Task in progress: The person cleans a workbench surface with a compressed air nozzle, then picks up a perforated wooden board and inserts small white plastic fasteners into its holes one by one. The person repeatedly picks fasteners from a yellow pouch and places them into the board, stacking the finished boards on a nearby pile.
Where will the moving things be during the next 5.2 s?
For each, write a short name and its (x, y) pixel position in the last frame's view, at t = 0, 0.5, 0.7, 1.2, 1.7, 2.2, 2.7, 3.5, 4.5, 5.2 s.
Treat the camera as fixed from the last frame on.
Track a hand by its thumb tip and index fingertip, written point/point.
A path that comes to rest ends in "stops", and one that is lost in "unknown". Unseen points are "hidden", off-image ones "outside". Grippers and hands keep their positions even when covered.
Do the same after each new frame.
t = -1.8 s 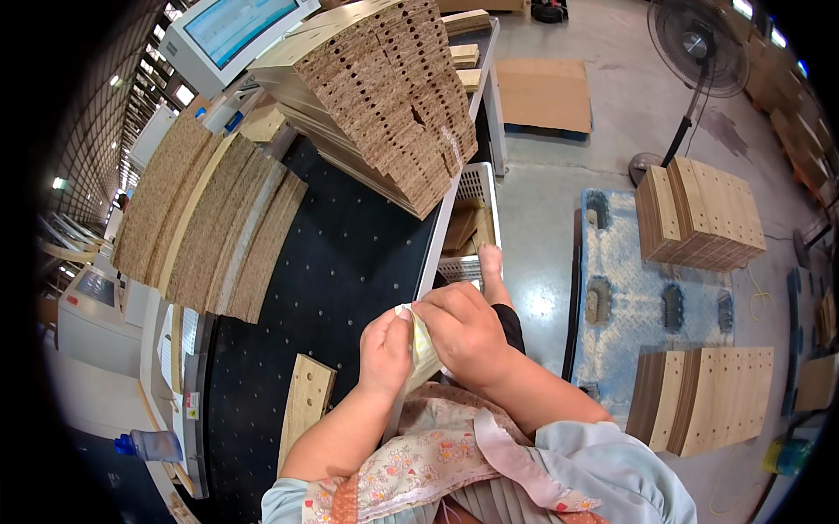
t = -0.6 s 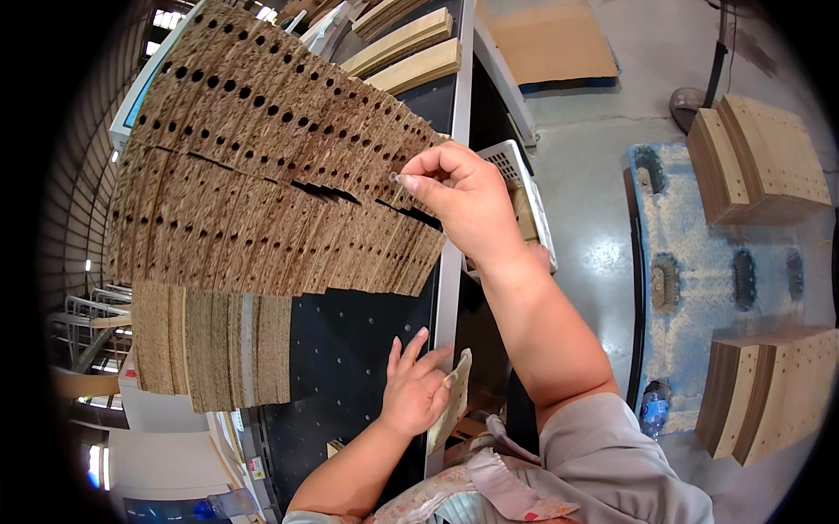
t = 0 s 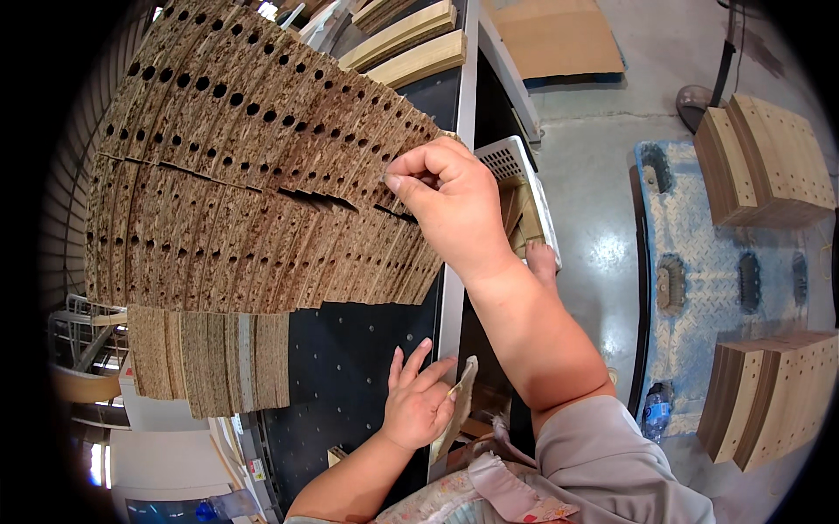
yellow sticker backing sheet: (458, 406) (456, 408) (456, 408) (455, 406) (461, 407) (460, 403) (459, 404) (477, 473) (450, 516) (437, 517)
right hand: (393, 182)/(397, 175) (402, 169)/(420, 152) (386, 181)/(394, 167) (387, 184)/(393, 169) (379, 177)/(391, 155) (383, 174)/(381, 160) (380, 168)/(436, 116) (482, 448)/(482, 429) (443, 487)/(427, 494) (431, 496)/(425, 491)

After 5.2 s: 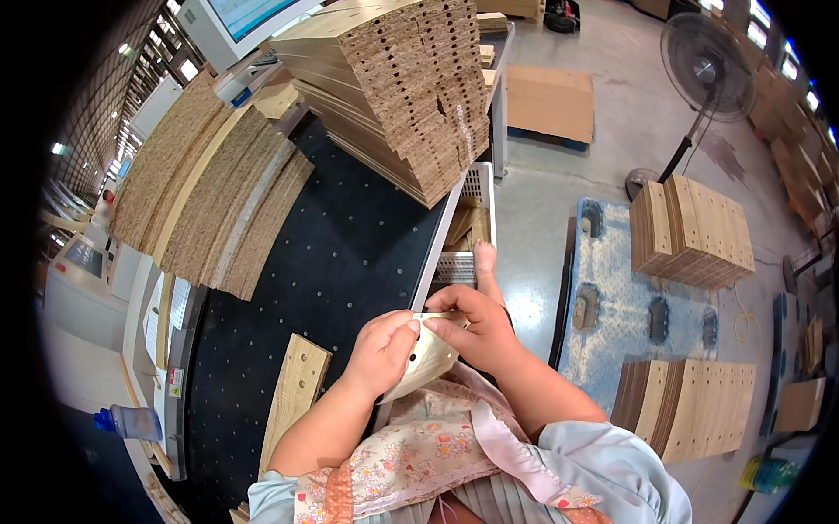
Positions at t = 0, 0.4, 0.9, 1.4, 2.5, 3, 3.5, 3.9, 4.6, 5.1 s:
yellow sticker backing sheet: (427, 356) (425, 371) (409, 351) (416, 348) (413, 349) (435, 297) (439, 282) stops
left hand: (415, 324)/(423, 330) (411, 326)/(414, 325) (413, 330)/(414, 327) (418, 330)/(419, 330) (414, 321)/(414, 326) (415, 281)/(416, 283) (426, 292)/(428, 291) stops
right hand: (432, 322)/(435, 305) (431, 327)/(442, 318) (431, 333)/(432, 322) (438, 332)/(438, 323) (431, 318)/(434, 318) (462, 206)/(464, 207) (456, 122)/(463, 113) (456, 121)/(460, 112) (462, 126)/(475, 107) (455, 110)/(481, 50)

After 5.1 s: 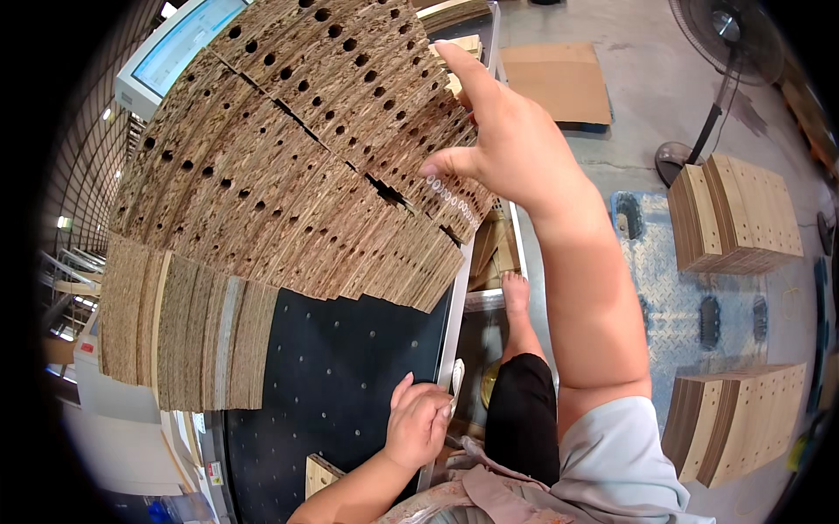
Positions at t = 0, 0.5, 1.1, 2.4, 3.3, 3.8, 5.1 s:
yellow sticker backing sheet: (455, 388) (456, 403) outside outside outside outside outside
left hand: (447, 408)/(449, 405) (432, 384)/(432, 384) outside outside outside outside outside
right hand: (428, 169)/(446, 53) (515, 318)/(525, 291) outside outside outside outside outside

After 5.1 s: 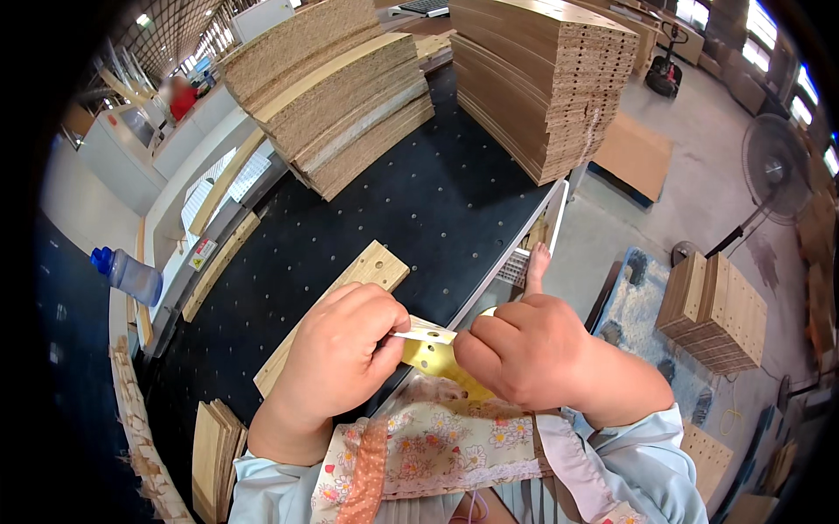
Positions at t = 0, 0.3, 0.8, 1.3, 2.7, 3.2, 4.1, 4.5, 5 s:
yellow sticker backing sheet: (435, 356) (436, 358) (448, 371) (445, 349) (468, 352) (470, 347) (467, 337) (456, 353) (478, 341)
left hand: (396, 335)/(396, 329) (400, 333)/(395, 329) (438, 345)/(437, 329) (415, 320)/(409, 315) (414, 341)/(407, 338) (415, 335)/(405, 334) (415, 331)/(408, 328) (439, 330)/(438, 324) (434, 326)/(429, 324)
right hand: (482, 361)/(491, 350) (481, 366)/(489, 350) (461, 339)/(467, 329) (471, 320)/(474, 298) (488, 322)/(499, 317) (504, 311)/(509, 317) (488, 316)/(490, 303) (467, 321)/(479, 312) (521, 300)/(521, 294)

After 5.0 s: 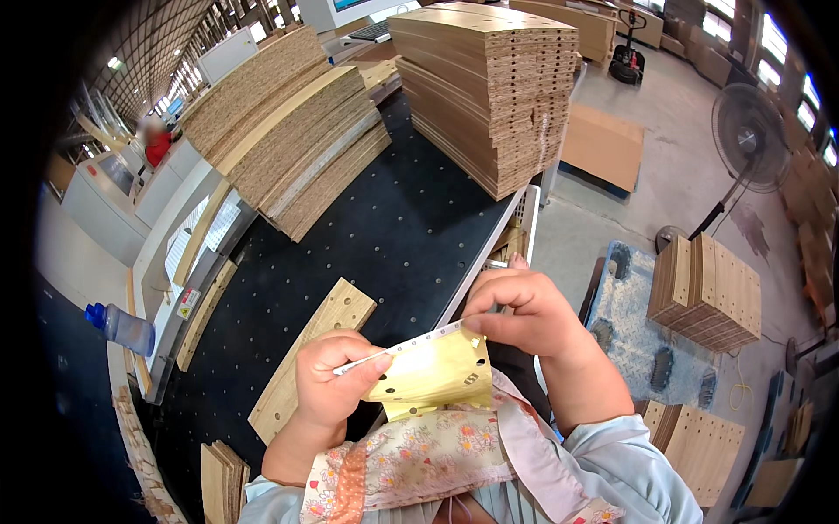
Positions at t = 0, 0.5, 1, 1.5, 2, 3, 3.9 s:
yellow sticker backing sheet: (431, 371) (441, 373) (444, 381) (446, 359) (438, 350) (445, 344) (434, 348)
left hand: (388, 361)/(384, 359) (394, 356)/(383, 312) (394, 359)/(385, 358) (323, 327)/(338, 304) (411, 312)/(413, 305) (403, 290)/(404, 297) (392, 297)/(397, 301)
right hand: (471, 327)/(469, 321) (442, 339)/(446, 334) (469, 352)/(472, 351) (493, 318)/(495, 321) (468, 303)/(467, 290) (465, 297)/(450, 274) (458, 309)/(447, 277)

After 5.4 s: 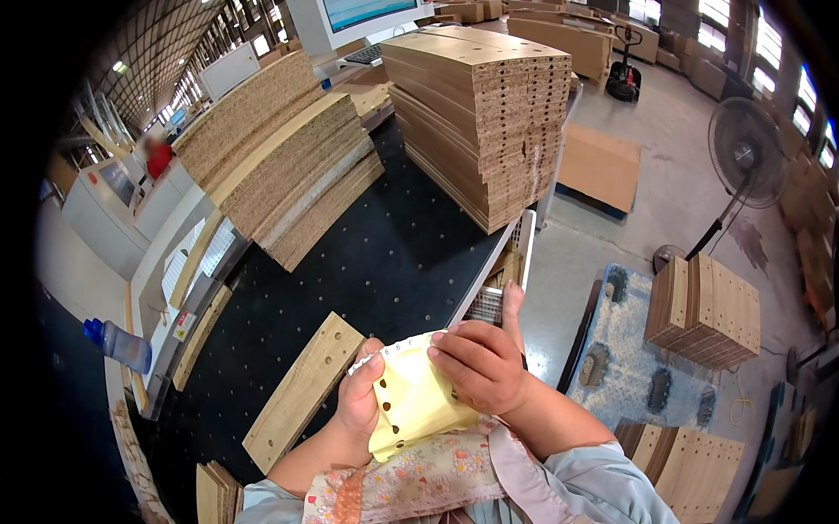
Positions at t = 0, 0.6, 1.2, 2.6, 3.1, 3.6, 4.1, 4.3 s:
small white number sticker: hidden hidden (440, 338) (434, 334) (438, 327) (434, 331) (429, 357) (436, 361)
left hand: (376, 353)/(382, 364) (374, 359)/(378, 369) (375, 363)/(382, 376) (372, 366)/(377, 376) (374, 361)/(384, 371) (380, 358)/(393, 362) (387, 358)/(404, 351) (392, 358)/(402, 356)
right hand: (448, 369)/(436, 352) (456, 354)/(456, 343) (457, 349)/(456, 338) (459, 349)/(465, 337) (448, 348)/(448, 339) (444, 357)/(438, 349) (444, 373)/(434, 351) (448, 369)/(440, 356)

